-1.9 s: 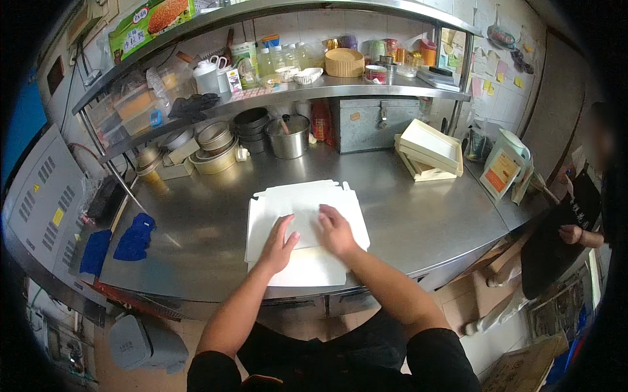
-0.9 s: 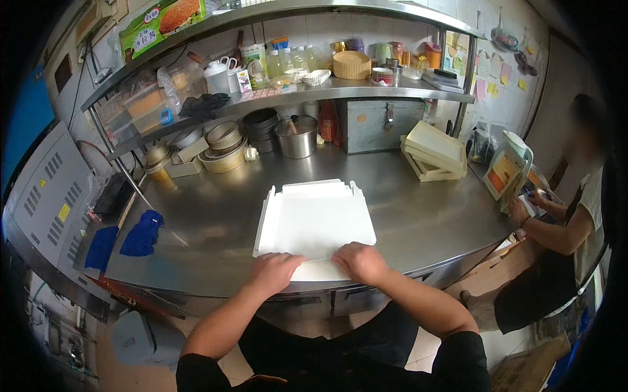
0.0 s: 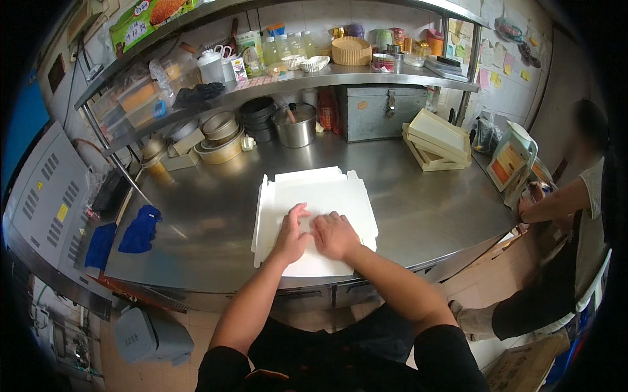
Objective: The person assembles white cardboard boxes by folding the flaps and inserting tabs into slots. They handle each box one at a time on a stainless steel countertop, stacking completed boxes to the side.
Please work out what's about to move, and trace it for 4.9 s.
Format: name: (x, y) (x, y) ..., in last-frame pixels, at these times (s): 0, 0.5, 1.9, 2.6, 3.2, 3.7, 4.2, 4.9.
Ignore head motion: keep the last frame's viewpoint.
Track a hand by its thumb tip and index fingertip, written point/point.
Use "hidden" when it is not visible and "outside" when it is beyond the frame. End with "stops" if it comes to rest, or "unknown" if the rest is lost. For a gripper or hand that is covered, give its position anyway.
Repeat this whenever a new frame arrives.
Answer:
left hand: (310, 232)/(304, 207) (315, 242)/(316, 224) (302, 259)/(307, 250) (308, 214)/(306, 199) (282, 254)/(280, 249) (284, 255)/(275, 245) (287, 252)/(275, 240) (295, 268)/(299, 258)
right hand: (315, 235)/(317, 225) (338, 213)/(334, 206) (328, 252)/(327, 247) (306, 218)/(306, 204) (305, 249)/(298, 246) (301, 253)/(300, 251) (304, 258)/(301, 257) (308, 267)/(308, 247)

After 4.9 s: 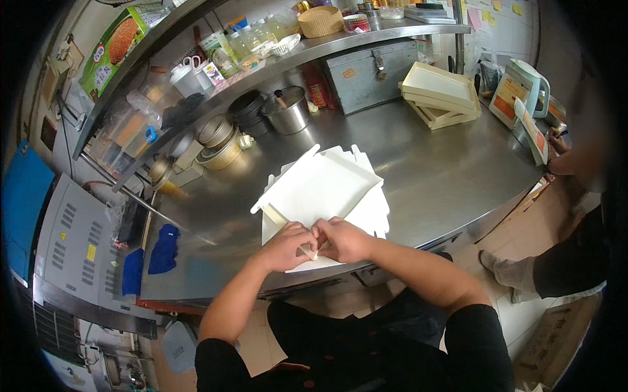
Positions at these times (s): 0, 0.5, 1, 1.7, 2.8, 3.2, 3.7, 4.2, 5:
left hand: (309, 261)/(310, 249) (311, 262)/(309, 254) (312, 261)/(308, 254) (313, 260)/(311, 254) (330, 245)/(328, 243) (333, 256)/(327, 248) (323, 250)/(313, 245) (334, 257)/(322, 244) (324, 259)/(320, 252)
right hand: (321, 257)/(316, 237) (317, 264)/(317, 239) (318, 264)/(319, 243) (319, 263)/(323, 249) (347, 246)/(348, 240) (348, 254)/(340, 245) (349, 249)/(338, 243) (328, 243)/(325, 237) (331, 258)/(330, 245)

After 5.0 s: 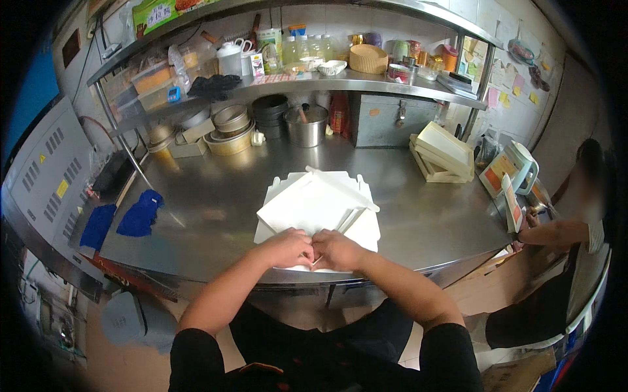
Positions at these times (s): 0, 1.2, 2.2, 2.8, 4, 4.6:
left hand: (309, 267)/(306, 260) (307, 272)/(302, 265) (287, 257)/(287, 233) (292, 244)/(297, 240) (289, 252)/(297, 248) (300, 261)/(307, 251)
right hand: (316, 267)/(317, 256) (323, 261)/(323, 253) (340, 272)/(338, 239) (347, 246)/(345, 239) (319, 246)/(317, 241) (313, 258)/(312, 251)

